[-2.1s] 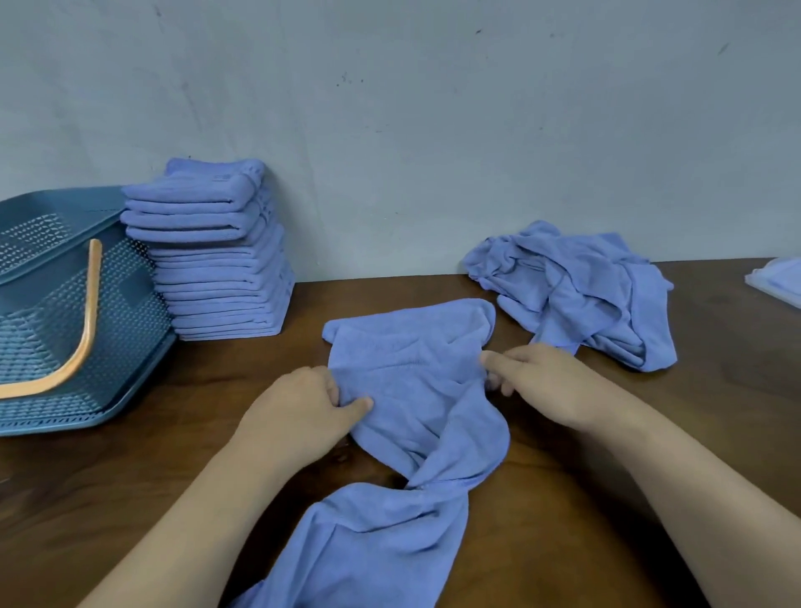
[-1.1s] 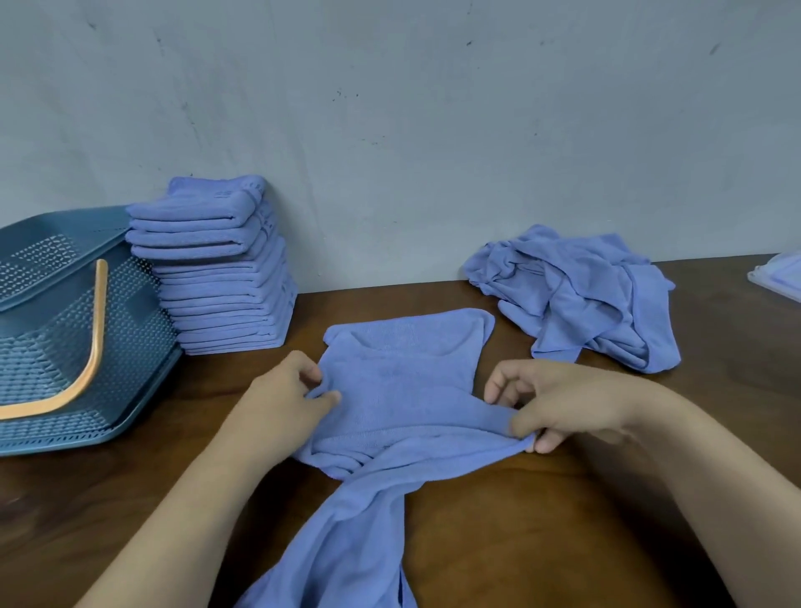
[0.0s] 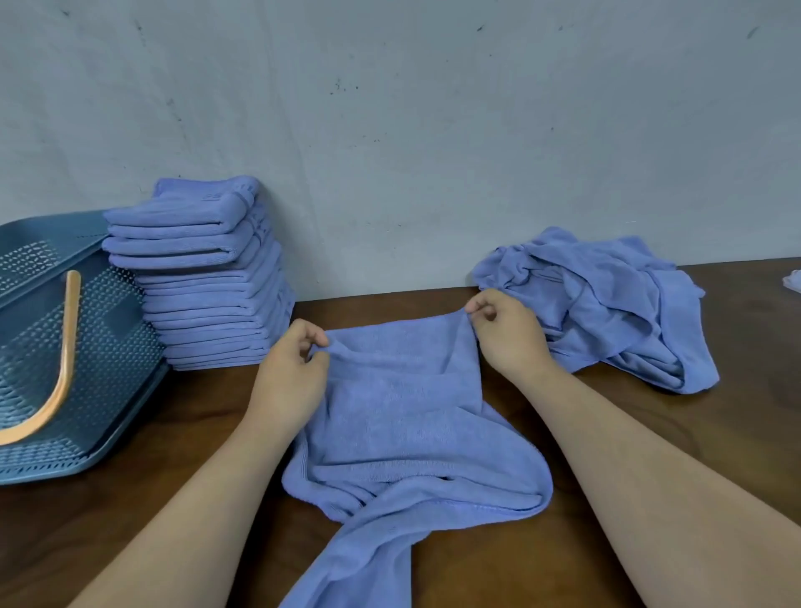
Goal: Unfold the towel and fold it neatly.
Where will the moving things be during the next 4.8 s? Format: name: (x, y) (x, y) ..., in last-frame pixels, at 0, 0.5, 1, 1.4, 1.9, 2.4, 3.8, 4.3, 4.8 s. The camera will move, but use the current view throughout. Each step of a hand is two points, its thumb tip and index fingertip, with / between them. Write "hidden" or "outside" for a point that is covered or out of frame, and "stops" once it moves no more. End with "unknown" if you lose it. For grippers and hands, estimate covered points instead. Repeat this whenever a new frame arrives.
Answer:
blue microfiber towel: (407, 451) (407, 442) (406, 430) (397, 450) (381, 461) (396, 446) (443, 483) (432, 468) (434, 464)
left hand: (315, 356)/(325, 347) (316, 357)/(315, 333) (309, 353)/(318, 331) (298, 371)/(308, 362) (346, 475)/(311, 486) (287, 443)/(272, 458) (371, 504)/(376, 505) (348, 496)/(343, 497) (400, 470)/(386, 512)
right hand: (482, 315)/(471, 316) (477, 327)/(467, 297) (439, 347)/(443, 318) (470, 372)/(459, 370) (408, 522)/(392, 502) (530, 481)/(487, 467) (557, 515)/(552, 545) (451, 514)/(472, 524) (450, 527)/(433, 522)

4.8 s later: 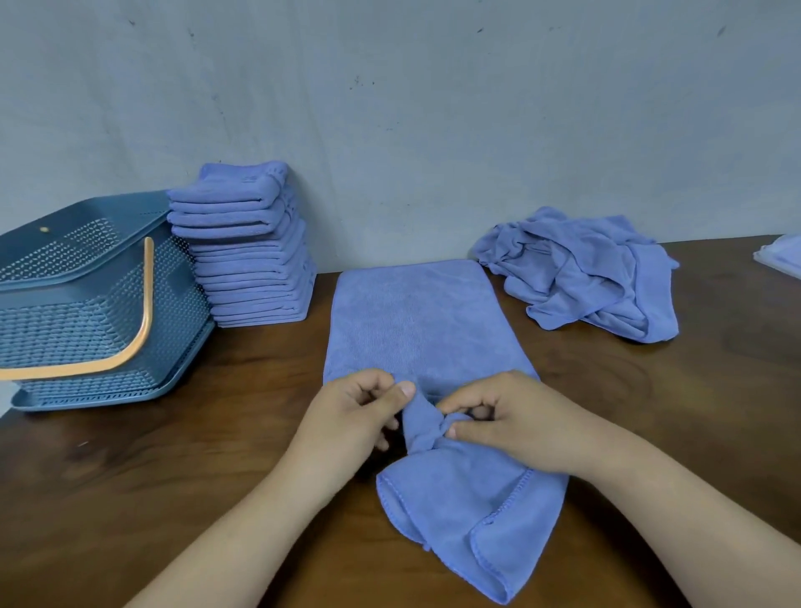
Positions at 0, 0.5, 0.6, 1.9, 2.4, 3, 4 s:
blue microfiber towel: (436, 391) (429, 396) (430, 398) (428, 380) (426, 366) (433, 416) (442, 463)
left hand: (409, 388)/(399, 418) (360, 387)/(350, 382) (348, 434)/(370, 415) (353, 373)/(355, 407) (294, 318)/(303, 314) (347, 461)/(351, 450) (342, 399)/(324, 393)
right hand: (447, 428)/(434, 424) (468, 453)/(449, 430) (483, 504)/(450, 476) (464, 443)/(464, 439) (509, 309)/(506, 293) (519, 429)/(506, 415) (515, 368)/(515, 367)

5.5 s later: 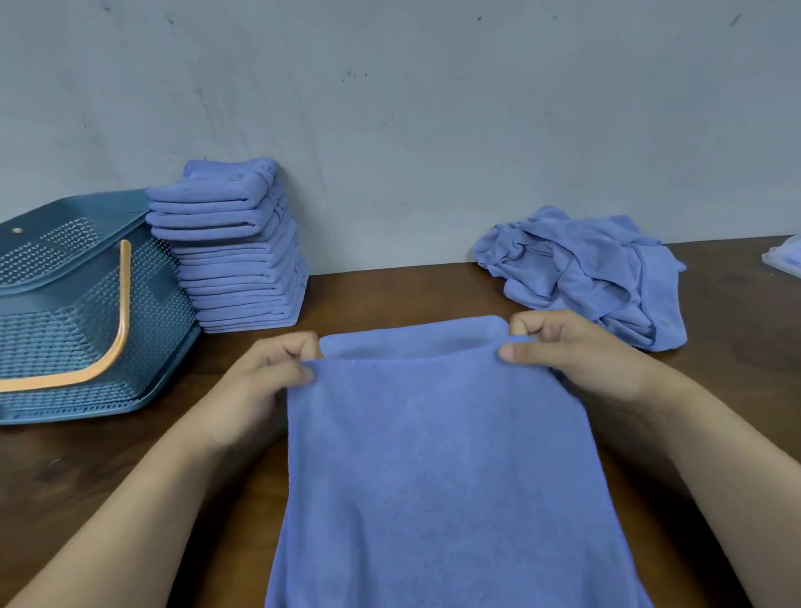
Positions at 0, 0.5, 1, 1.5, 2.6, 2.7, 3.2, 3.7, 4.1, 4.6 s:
blue microfiber towel: (438, 470) (437, 465) (440, 457) (439, 453) (437, 450) (437, 450) (440, 449) (448, 443) stops
left hand: (317, 378)/(293, 385) (336, 357)/(344, 345) (328, 365)/(332, 343) (334, 361)/(333, 329) (333, 371)/(338, 346) (352, 384)/(351, 352) (382, 399)/(363, 347) (401, 365)/(386, 328) stops
right hand: (497, 351)/(532, 359) (506, 351)/(482, 332) (501, 340)/(491, 327) (506, 338)/(500, 325) (446, 390)/(435, 346) (445, 390)/(436, 347) (435, 374)/(432, 331) (474, 331)/(474, 297) (458, 405)/(464, 345) (480, 365)/(480, 326)

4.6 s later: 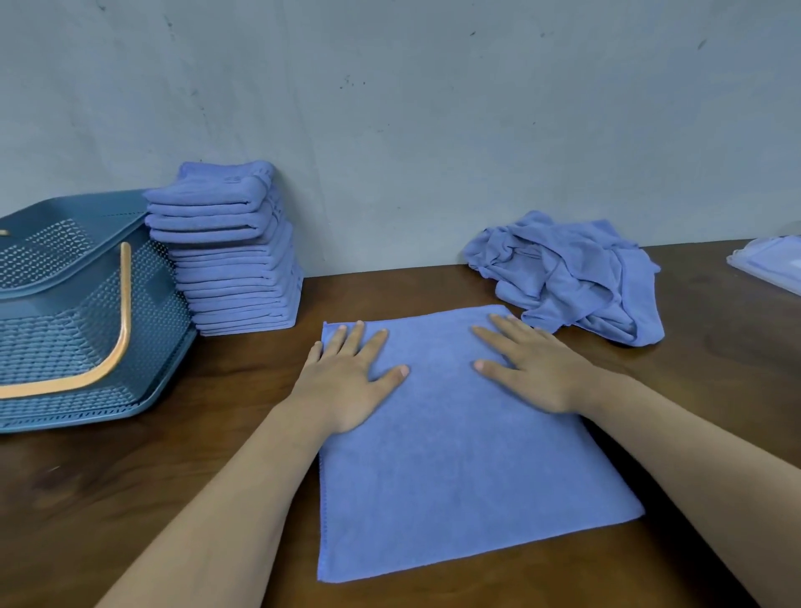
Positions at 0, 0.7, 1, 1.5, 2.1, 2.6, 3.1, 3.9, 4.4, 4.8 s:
blue microfiber towel: (451, 432) (439, 433) (443, 428) (443, 430) (443, 430) (443, 430) (450, 430) (479, 462) (472, 383) (450, 374)
left hand: (406, 367)/(385, 327) (396, 370)/(369, 325) (393, 364)/(364, 321) (406, 504)/(385, 423) (452, 578)/(459, 526) (463, 543)/(457, 557) (469, 539)/(461, 525) (315, 564)/(326, 530) (320, 345)/(324, 352) (343, 353)/(333, 329)
right hand: (478, 362)/(475, 325) (445, 348)/(446, 313) (448, 345)/(452, 310) (501, 481)/(488, 406) (536, 549)/(491, 532) (521, 582)/(495, 522) (564, 531)/(542, 508) (633, 487)/(606, 472) (578, 320)/(566, 337) (526, 342)/(526, 327)

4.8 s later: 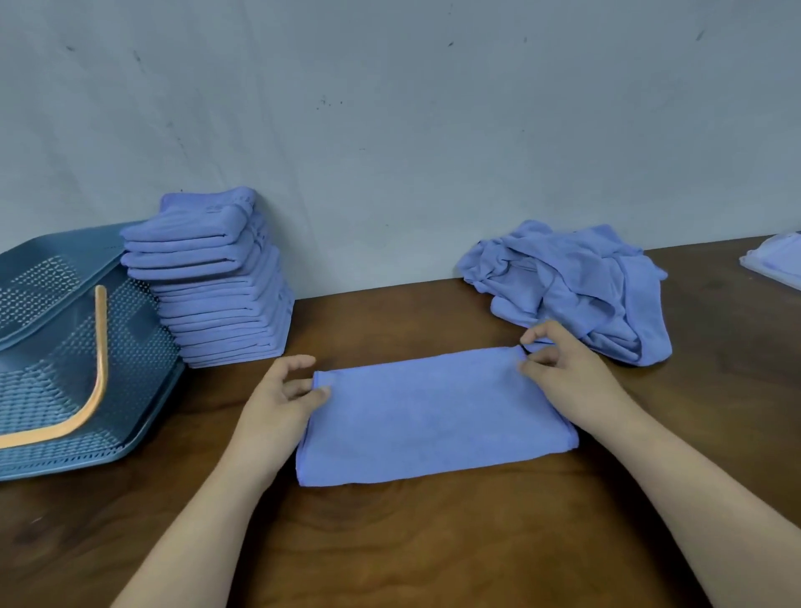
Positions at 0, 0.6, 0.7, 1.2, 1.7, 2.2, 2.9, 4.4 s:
blue microfiber towel: (432, 416) (428, 410) (427, 410) (436, 424) (436, 424) (436, 424) (436, 424) (447, 446)
left hand: (329, 386)/(317, 360) (321, 389)/(333, 372) (318, 391)/(332, 371) (390, 383)/(393, 354) (402, 425)/(373, 360) (434, 394)/(420, 348) (457, 437)/(436, 375) (453, 473)/(442, 385)
right hand: (522, 365)/(520, 349) (523, 356)/(507, 349) (524, 355)/(508, 345) (421, 405)/(416, 362) (457, 425)/(461, 354) (455, 424)/(461, 354) (490, 382)/(482, 356) (515, 344)/(521, 347)

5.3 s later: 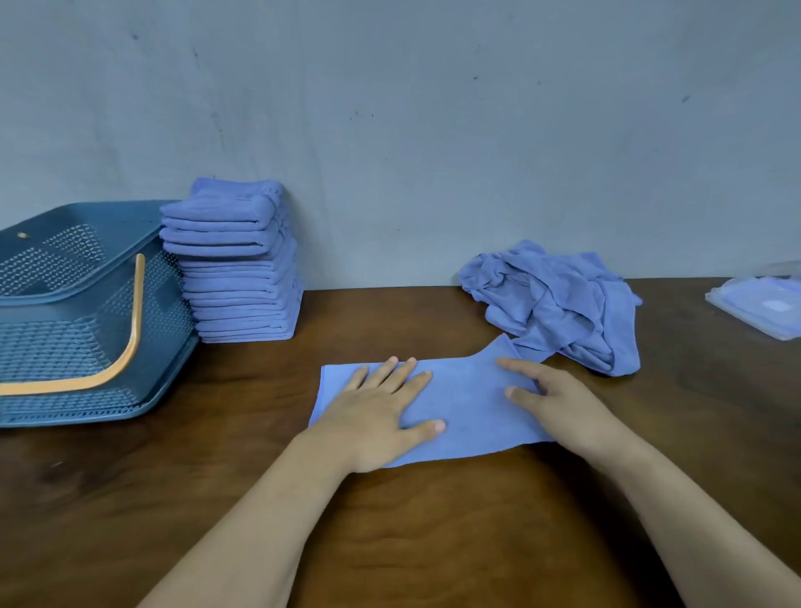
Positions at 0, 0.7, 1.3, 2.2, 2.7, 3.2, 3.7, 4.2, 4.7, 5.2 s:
blue microfiber towel: (441, 404) (299, 424) (293, 421) (326, 412) (350, 405) (351, 387) (319, 390) (308, 396) (303, 395) (162, 245)
left hand: (441, 421)/(432, 366) (315, 386)/(310, 370) (309, 391)/(312, 380) (341, 382)/(310, 393) (342, 383)/(315, 404) (347, 376)/(308, 350) (306, 343)/(326, 348) (287, 338)/(317, 367) (309, 341)/(317, 344) (192, 290)/(193, 269)
right hand: (509, 390)/(498, 359) (370, 398)/(349, 345) (311, 411)/(314, 359) (332, 438)/(338, 370) (390, 389)/(412, 390) (384, 372)/(405, 334) (383, 368)/(374, 350) (387, 360)/(373, 341) (369, 373)/(368, 337) (256, 251)/(250, 168)

